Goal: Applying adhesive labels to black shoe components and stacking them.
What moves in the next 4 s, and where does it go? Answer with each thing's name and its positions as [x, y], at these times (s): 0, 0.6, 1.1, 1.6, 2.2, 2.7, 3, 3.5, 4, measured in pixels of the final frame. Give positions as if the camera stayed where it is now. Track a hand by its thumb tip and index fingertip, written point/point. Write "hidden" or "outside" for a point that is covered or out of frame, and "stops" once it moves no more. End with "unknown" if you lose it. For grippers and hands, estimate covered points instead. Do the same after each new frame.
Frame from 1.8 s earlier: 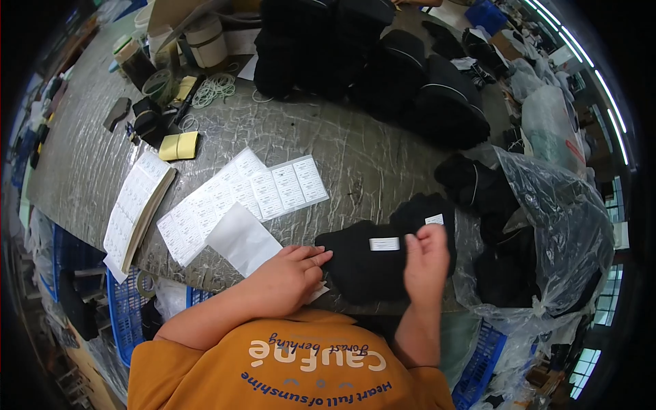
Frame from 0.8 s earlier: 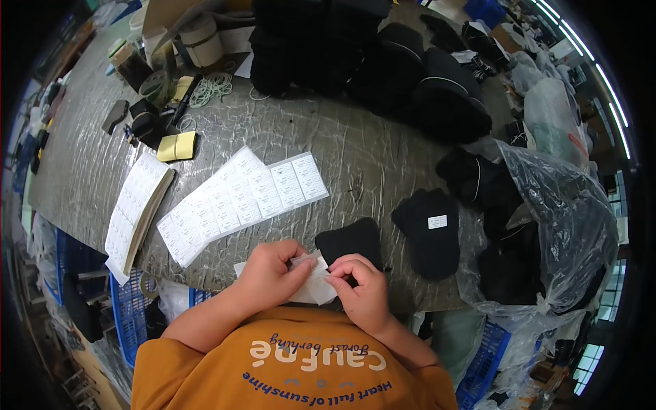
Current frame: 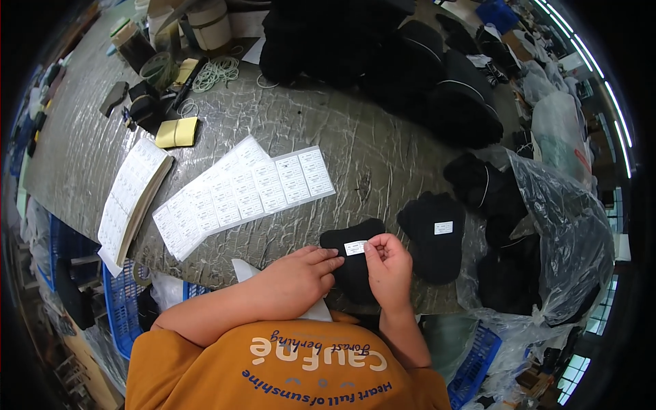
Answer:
white label backing sheet: [292, 299] [295, 299] [299, 299] [304, 302] [316, 301] [312, 302] [312, 301] [311, 300] [303, 302]
black shoe component: [355, 260] [355, 260] [355, 260] [358, 261] [433, 267] [437, 241] stops
black shoe component: hidden hidden hidden hidden [370, 261] [366, 260] [365, 259] [366, 257] [341, 254]
small white adhesive label: [356, 247] [354, 246] [356, 245] [354, 243] [448, 249] [445, 230] stops
thin stack of black shoe components: [355, 261] [355, 261] [355, 261] [355, 261] [355, 261] [373, 265] [369, 264] [369, 262] [342, 258]
left hand: [320, 292]/[317, 285] [322, 290]/[321, 281] [322, 287]/[322, 278] [324, 285]/[329, 274] [342, 292]/[337, 283] [325, 284]/[323, 277] [326, 286]/[321, 277] [324, 284]/[320, 277] [306, 287]/[298, 283]
right hand: [365, 245]/[367, 246] [364, 244]/[366, 245] [364, 243]/[377, 235] [373, 240]/[381, 236] [467, 238]/[474, 236] [381, 271]/[393, 249] [372, 270]/[381, 254] [360, 273]/[379, 253] [346, 274]/[355, 255]

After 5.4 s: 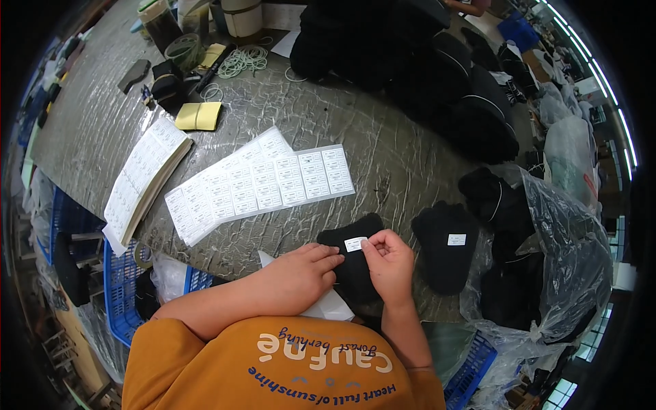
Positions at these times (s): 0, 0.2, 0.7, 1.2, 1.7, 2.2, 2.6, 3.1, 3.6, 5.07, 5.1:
right hand: [362, 243]/[365, 246] [362, 241]/[364, 246] [361, 239]/[374, 234] [359, 238]/[372, 232] [361, 235]/[376, 227] [379, 239]/[386, 238] [364, 249]/[371, 248] [368, 247]/[371, 250] [365, 246]/[369, 250] stops

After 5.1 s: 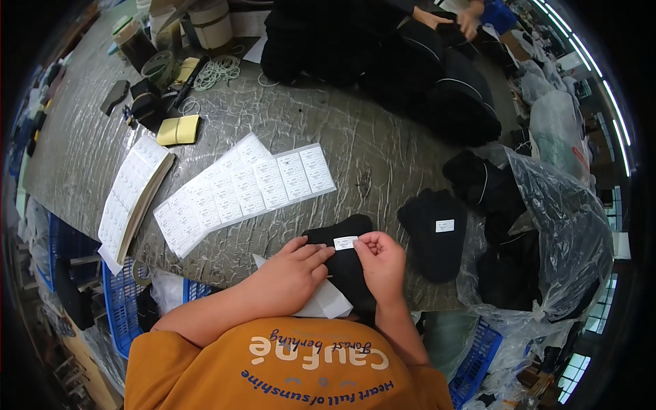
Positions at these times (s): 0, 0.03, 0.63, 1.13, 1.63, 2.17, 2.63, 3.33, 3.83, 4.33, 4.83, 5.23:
black shoe component: [344, 259] [344, 259] [344, 259] [344, 259] [344, 259] [349, 258] [439, 243] stops
small white adhesive label: [345, 243] [345, 243] [345, 241] [345, 241] [344, 240] [350, 239] [448, 232] stops
small white adhesive label: hidden hidden hidden hidden hidden hidden [327, 264] [351, 243] [337, 245] stops
left hand: [316, 282]/[312, 274] [316, 282]/[312, 274] [316, 284]/[314, 274] [315, 285]/[318, 274] [319, 283]/[317, 273] [312, 285]/[311, 277] [319, 271]/[307, 270] [314, 300]/[301, 290] [316, 295]/[310, 281] [312, 287]/[308, 279] [313, 284]/[309, 277] [322, 279]/[318, 273]
right hand: [353, 241]/[357, 240] [354, 241]/[356, 240] [355, 238]/[356, 240] [355, 238]/[359, 237] [354, 236]/[368, 231] [371, 236]/[378, 234] [466, 230]/[475, 224] [359, 242]/[359, 243] [346, 244]/[347, 248] [347, 243]/[349, 247] [352, 238]/[358, 239] [356, 242]/[367, 235]

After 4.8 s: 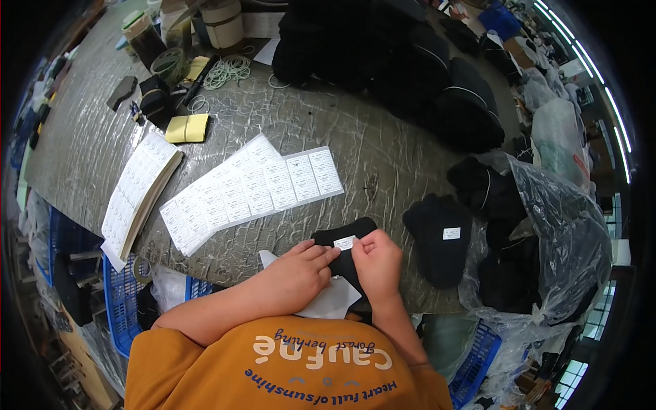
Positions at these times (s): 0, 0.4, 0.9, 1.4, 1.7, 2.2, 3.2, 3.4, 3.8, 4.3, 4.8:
white label backing sheet: [327, 297] [334, 296] [329, 298] [331, 297] [336, 293] [337, 301] [335, 298] [336, 298] [342, 293] [356, 279] [421, 328]
black shoe component: [347, 257] [347, 257] [347, 257] [347, 257] [347, 257] [355, 255] [349, 250] [349, 250] [352, 245] [436, 235] [436, 235]
small white adhesive label: [344, 243] [345, 242] [341, 243] [346, 242] [347, 239] [352, 240] [351, 240] [350, 239] [352, 238] [452, 233] [452, 233]
left hand: [319, 285]/[314, 277] [327, 280]/[323, 274] [329, 281]/[324, 269] [331, 280]/[323, 270] [335, 272]/[327, 265] [329, 286]/[321, 278] [330, 282]/[325, 273] [330, 280]/[326, 271] [335, 271]/[332, 266] [353, 251]/[351, 253] [322, 259]/[342, 248]
right hand: [357, 241]/[363, 241] [361, 244]/[372, 238] [350, 250]/[356, 250] [355, 243]/[362, 241] [364, 241]/[372, 238] [372, 237]/[380, 233] [359, 241]/[365, 242] [359, 239]/[366, 240] [367, 239]/[375, 237] [427, 264]/[442, 251] [441, 343]/[443, 342]

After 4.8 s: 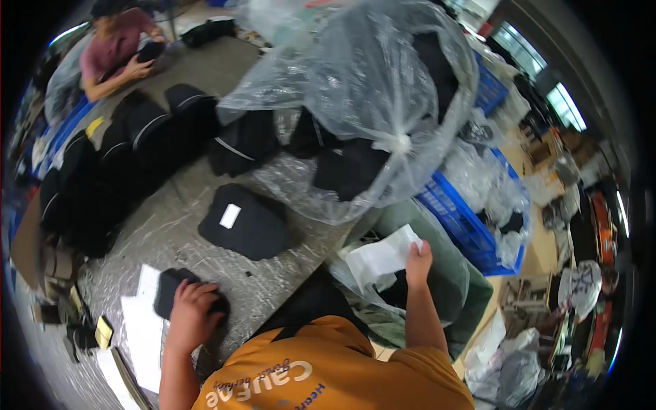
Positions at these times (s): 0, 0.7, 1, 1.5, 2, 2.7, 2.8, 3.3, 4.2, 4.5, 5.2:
white label backing sheet: [382, 257] [361, 252] stops
black shoe component: [244, 222] [244, 222] [249, 226] [244, 237] hidden hidden hidden hidden [242, 253] [250, 259] [248, 245]
small white adhesive label: [230, 215] [230, 215] [237, 219] [236, 229] hidden hidden hidden hidden [259, 241] [265, 247] hidden
thick stack of black shoe components: [245, 222] [245, 222] [249, 226] [244, 237] [241, 239] [233, 254] [229, 253] [247, 249] [242, 252] [250, 260] [249, 250]
left hand: [219, 317]/[217, 300] [225, 258]/[228, 259] [236, 240]/[242, 243] [236, 235]/[219, 227] [243, 289]/[219, 218] [201, 273]/[185, 228] [189, 264]/[190, 230] [257, 299]/[229, 232] [206, 265]/[207, 226] [232, 272]/[227, 246] [221, 274]/[218, 268]
right hand: [414, 245]/[418, 241] [365, 250]/[368, 243] [245, 211]/[256, 180] [245, 230]/[262, 196] [272, 273]/[289, 194] [265, 291]/[256, 215] [266, 292]/[258, 213] [266, 289]/[265, 214] [264, 259]/[271, 213] [263, 237]/[272, 232] [282, 212]/[260, 237]

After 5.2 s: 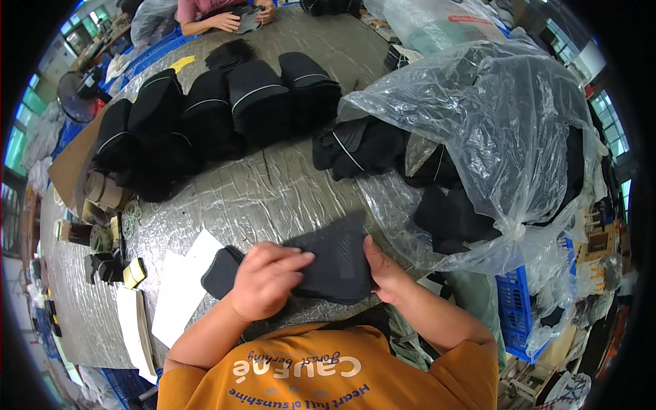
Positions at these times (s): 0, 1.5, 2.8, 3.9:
thick stack of black shoe components: [328, 268] [315, 275] [323, 281] [320, 284]
left hand: [290, 280]/[290, 275] [294, 244]/[300, 236] [315, 327]/[318, 257] [306, 282]/[314, 271]
right hand: [370, 235]/[335, 245] [334, 308]/[347, 250] [324, 315]/[351, 244] [319, 314]/[348, 253]

